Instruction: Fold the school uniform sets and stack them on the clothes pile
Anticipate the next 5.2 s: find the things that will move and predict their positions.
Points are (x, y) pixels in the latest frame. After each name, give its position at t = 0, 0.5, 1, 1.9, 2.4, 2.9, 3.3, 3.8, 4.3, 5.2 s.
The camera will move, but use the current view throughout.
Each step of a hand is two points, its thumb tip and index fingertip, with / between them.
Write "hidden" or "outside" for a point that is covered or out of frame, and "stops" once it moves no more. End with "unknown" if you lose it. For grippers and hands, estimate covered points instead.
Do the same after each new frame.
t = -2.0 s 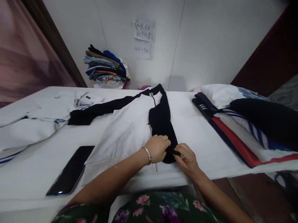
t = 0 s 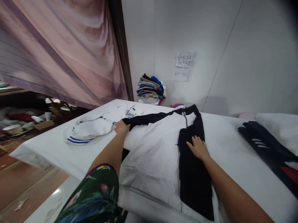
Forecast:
black and white hooded jacket: (169, 151) (169, 150) (168, 149) (170, 146) (168, 147) (170, 145) (170, 147) (170, 146) (174, 143) (182, 142)
left hand: (130, 124)/(123, 122) (117, 114)/(115, 115) (120, 88)/(120, 86) (176, 159)/(181, 147) (175, 157)/(184, 147) unknown
right hand: (188, 143)/(193, 137) (188, 143)/(193, 138) (189, 142)/(192, 137) (184, 149)/(171, 150) (175, 153)/(169, 149) (162, 154)/(162, 154) (197, 94)/(194, 98) (196, 81)/(195, 81) (206, 68)/(207, 68) (165, 161)/(160, 150)

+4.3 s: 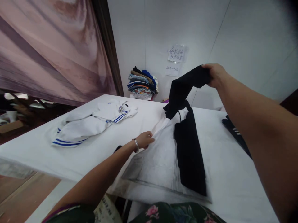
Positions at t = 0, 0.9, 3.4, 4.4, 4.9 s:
black and white hooded jacket: (174, 138) (181, 135) (178, 135) (175, 141) (175, 141)
right hand: (202, 67)/(203, 67) (168, 154)/(162, 145) (170, 144)/(169, 137) (182, 124)/(182, 124) (185, 126)/(182, 123)

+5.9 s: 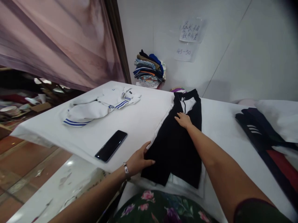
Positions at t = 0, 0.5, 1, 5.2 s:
black and white hooded jacket: (179, 133) (180, 134) (179, 134) (171, 152)
left hand: (154, 161)/(151, 141) (152, 150)/(149, 140) (158, 147)/(156, 138) (110, 143)/(122, 134)
right hand: (175, 116)/(177, 113) (170, 133)/(169, 127) (199, 123)/(203, 121) (231, 190)/(222, 179)

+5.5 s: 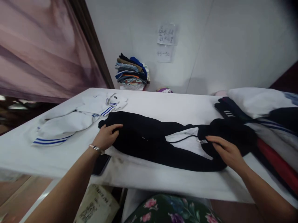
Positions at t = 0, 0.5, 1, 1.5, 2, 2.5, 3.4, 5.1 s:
black and white hooded jacket: (163, 144) (161, 141) (161, 140) (163, 143) (162, 142) (160, 139) (159, 143) (155, 132)
left hand: (116, 132)/(122, 127) (134, 119)/(139, 114) (131, 117)/(135, 117) (121, 137)/(129, 138) (123, 122)/(129, 122) (138, 112)/(135, 113) (108, 112)/(109, 113) (134, 109)/(129, 107)
right hand: (213, 145)/(207, 141) (177, 125)/(176, 125) (193, 134)/(193, 136) (200, 142)/(196, 142) (198, 143)/(193, 143) (204, 133)/(205, 137) (207, 144)/(204, 141) (205, 129)/(203, 122)

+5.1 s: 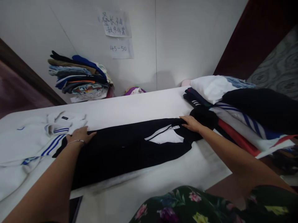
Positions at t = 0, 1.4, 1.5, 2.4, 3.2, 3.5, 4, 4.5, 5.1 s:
left hand: (99, 129)/(91, 127) (137, 137)/(137, 133) (137, 138)/(137, 133) (154, 154)/(152, 152) (153, 151)/(155, 148) (169, 169)/(165, 160) (156, 159)/(163, 157) (159, 163)/(164, 159) (160, 162)/(164, 159)
right hand: (182, 124)/(179, 118) (195, 130)/(190, 128) (187, 131)/(182, 130) (179, 151)/(177, 144) (178, 142)/(176, 140) (180, 144)/(177, 144) (180, 151)/(171, 149) (212, 123)/(217, 115) (210, 110)/(209, 111)

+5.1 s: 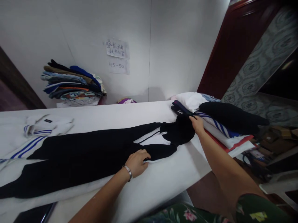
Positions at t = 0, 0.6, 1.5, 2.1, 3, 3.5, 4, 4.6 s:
black and white hooded jacket: (122, 152) (118, 150) (116, 150) (119, 148) (115, 146) (112, 145) (106, 151) (106, 153)
left hand: (147, 162)/(151, 160) (125, 136)/(139, 137) (137, 145)/(139, 138) (131, 136)/(130, 135) (134, 126)/(147, 133) (115, 133)/(114, 132) (101, 141)/(102, 137) (101, 143)/(101, 137)
right hand: (189, 116)/(189, 118) (126, 143)/(128, 143) (153, 134)/(156, 138) (169, 116)/(171, 119) (151, 121)/(152, 125) (138, 149)/(130, 146) (145, 168)/(140, 152) (121, 159)/(119, 145)

